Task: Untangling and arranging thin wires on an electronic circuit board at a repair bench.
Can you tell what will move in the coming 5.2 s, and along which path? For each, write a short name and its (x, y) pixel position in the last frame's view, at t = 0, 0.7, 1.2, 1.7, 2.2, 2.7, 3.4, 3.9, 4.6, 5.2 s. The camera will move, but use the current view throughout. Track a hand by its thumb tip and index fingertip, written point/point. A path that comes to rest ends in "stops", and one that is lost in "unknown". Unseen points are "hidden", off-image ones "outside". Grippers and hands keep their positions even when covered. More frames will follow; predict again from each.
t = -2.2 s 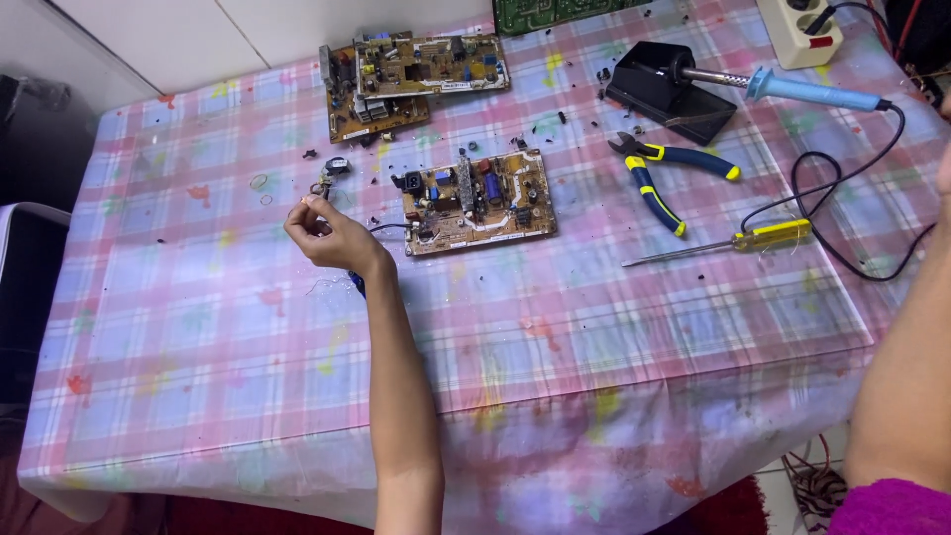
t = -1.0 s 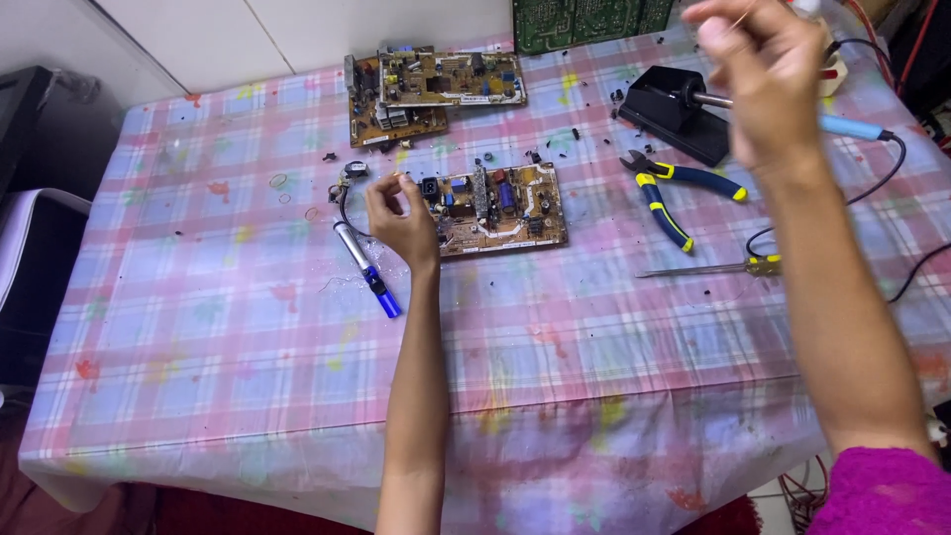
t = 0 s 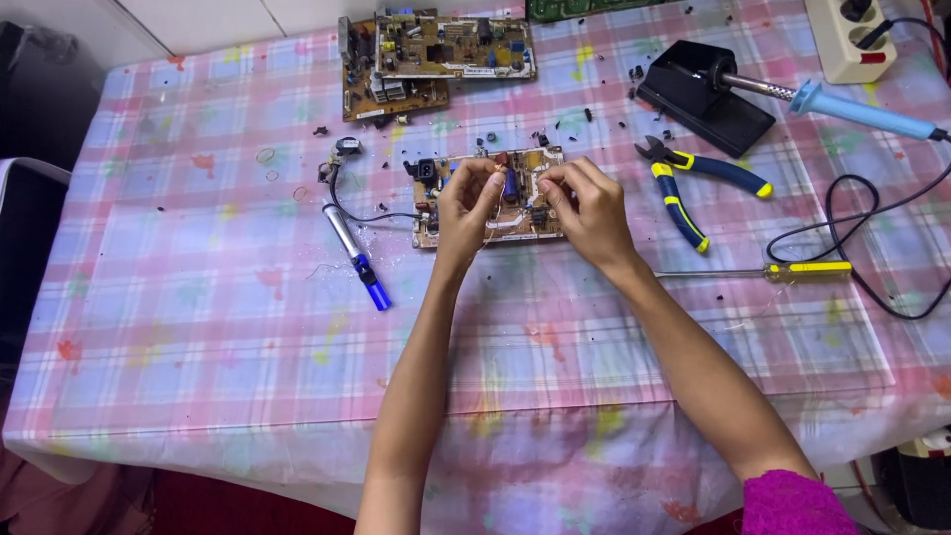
small coil of thin copper wire: (502, 171) (535, 185) (541, 202) (537, 205) (514, 178) (521, 180) (515, 178) (525, 186) (527, 187) (503, 173)
left hand: (500, 178)/(500, 173) (538, 197)/(530, 185) (552, 214)/(543, 202) (535, 214)/(536, 205) (509, 185)/(513, 183) (510, 186)/(518, 185) (506, 183)/(512, 179) (513, 189)/(519, 185) (516, 191)/(526, 190) (496, 179)/(501, 174)
right hand: (542, 180)/(540, 179) (545, 176)/(548, 172) (548, 181)/(545, 174) (555, 176)/(549, 168) (553, 176)/(559, 169) (540, 188)/(542, 169) (539, 187)/(541, 170) (533, 197)/(532, 185) (559, 179)/(542, 181) (557, 185)/(547, 179)

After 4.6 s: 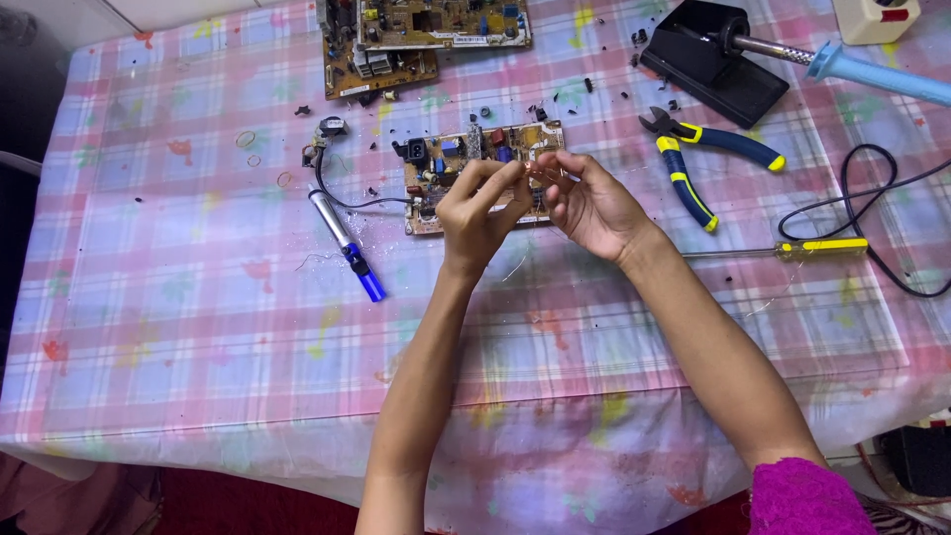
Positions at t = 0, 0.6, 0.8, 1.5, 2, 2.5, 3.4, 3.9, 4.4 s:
small coil of thin copper wire: (526, 168) (500, 155) (511, 160) (507, 160) (522, 167) (527, 168) (531, 172) (509, 163) (502, 159)
left hand: (514, 174)/(526, 173) (492, 161)/(498, 156) (502, 165)/(509, 157) (498, 164)/(502, 155) (515, 172)/(519, 165) (514, 175)/(525, 170) (515, 177)/(527, 173) (499, 167)/(508, 162) (494, 164)/(501, 159)
right hand: (560, 158)/(541, 161) (559, 166)/(548, 160) (558, 156)/(545, 131) (535, 176)/(558, 158) (534, 175)/(543, 167) (549, 156)/(563, 152) (557, 157)/(553, 161) (533, 207)/(526, 211) (546, 172)/(543, 172)

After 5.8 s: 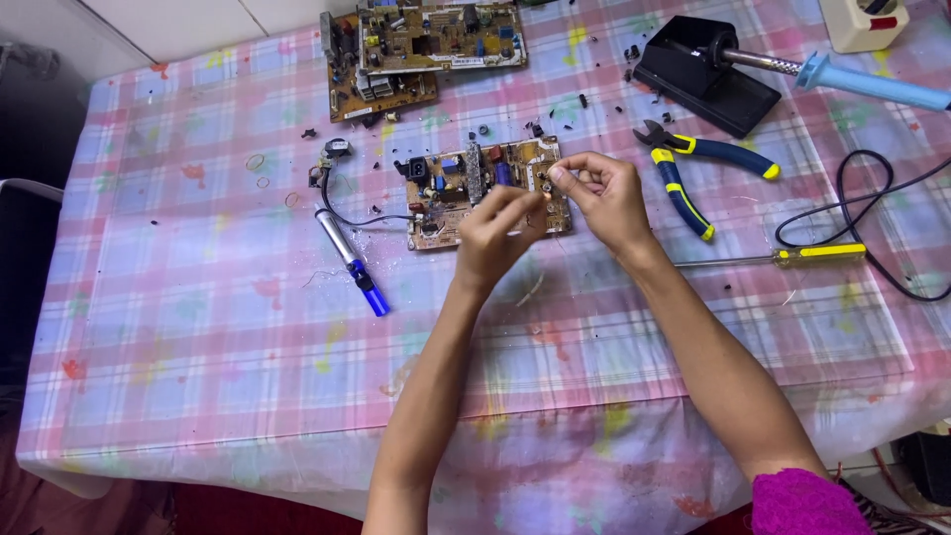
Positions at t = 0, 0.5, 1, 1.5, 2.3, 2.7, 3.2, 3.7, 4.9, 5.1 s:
small coil of thin copper wire: (545, 193) (516, 176) (484, 163) (528, 182) (538, 189) (536, 190) (534, 190) (512, 179) (529, 184) (525, 183)
left hand: (539, 201)/(547, 200) (512, 183)/(512, 176) (484, 165)/(479, 158) (530, 189)/(521, 178) (535, 198)/(541, 195) (536, 197)/(536, 197) (530, 192)/(532, 189) (512, 181)/(515, 179) (524, 188)/(529, 188) (520, 187)/(527, 188)
right hand: (552, 175)/(551, 171) (572, 152)/(571, 150) (630, 123)/(628, 124) (537, 178)/(538, 179) (545, 177)/(544, 163) (549, 190)/(550, 181) (540, 207)/(542, 192) (566, 162)/(571, 151) (549, 170)/(542, 166) (553, 167)/(547, 167)

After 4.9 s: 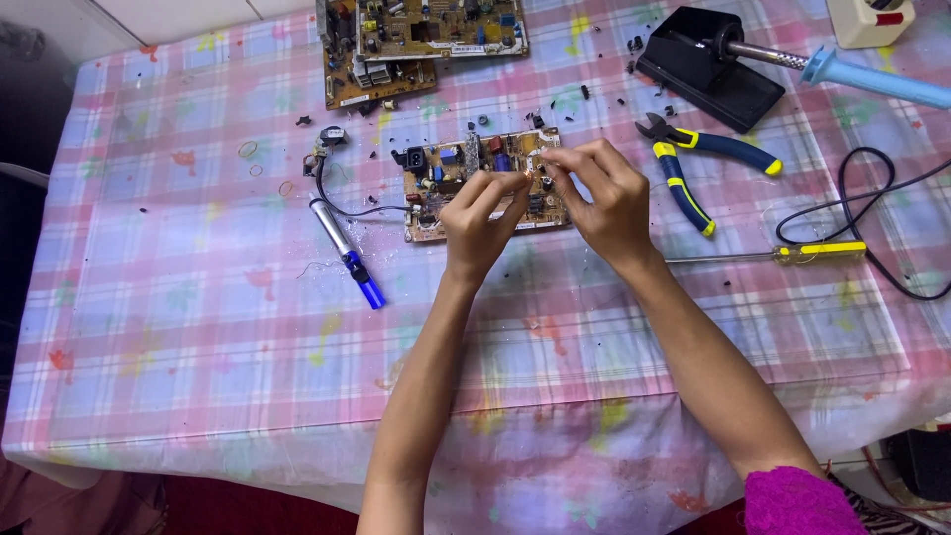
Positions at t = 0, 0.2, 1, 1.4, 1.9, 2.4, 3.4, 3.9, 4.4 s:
left hand: (525, 180)/(531, 179) (521, 179)/(528, 179) (534, 191)/(542, 193) (532, 191)/(541, 191) (530, 189)/(537, 189) (542, 196)/(549, 197) (529, 180)/(519, 173) (521, 173)/(503, 166) (527, 180)/(524, 180)
right hand: (551, 161)/(544, 157) (555, 158)/(549, 159) (557, 160)/(554, 161) (555, 157)/(556, 163) (550, 166)/(549, 164) (548, 163)/(550, 163) (546, 165)/(546, 165) (536, 173)/(538, 160) (541, 185)/(542, 175)

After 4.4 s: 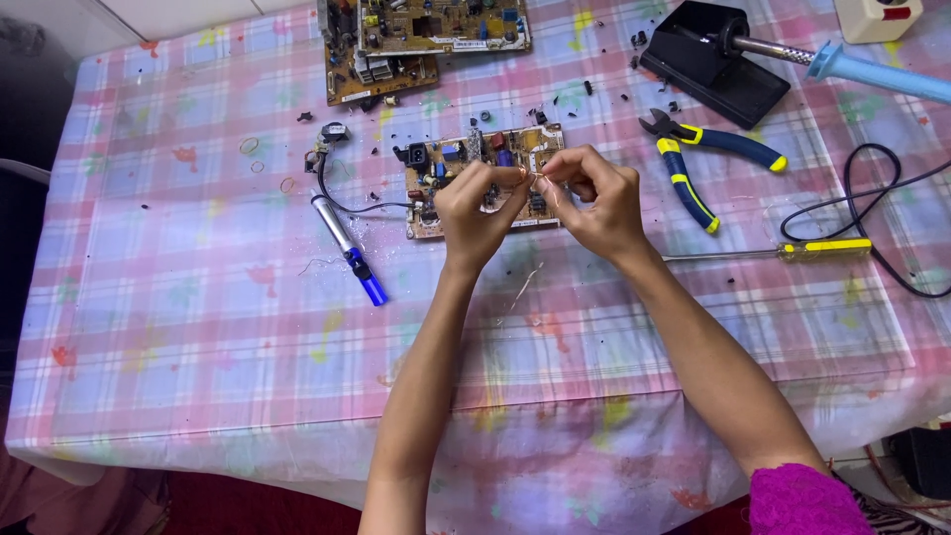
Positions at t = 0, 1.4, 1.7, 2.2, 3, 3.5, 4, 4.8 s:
right hand: (544, 180)/(545, 170) (551, 164)/(539, 172) (570, 147)/(557, 154) (583, 138)/(587, 126) (537, 170)/(528, 164) (547, 158)/(534, 161) (545, 157)/(536, 152) (533, 173)/(521, 167)

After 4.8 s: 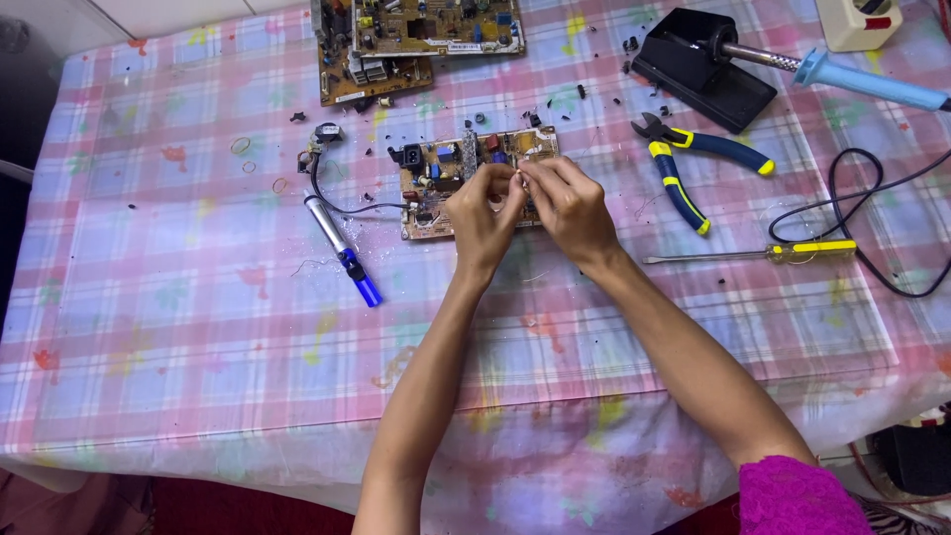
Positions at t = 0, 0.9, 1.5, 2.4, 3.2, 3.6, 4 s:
right hand: (527, 175)/(516, 168) (527, 171)/(521, 169) (528, 168)/(525, 168) (537, 158)/(532, 148) (533, 168)/(529, 160) (532, 168)/(529, 159) (529, 169)/(524, 154)

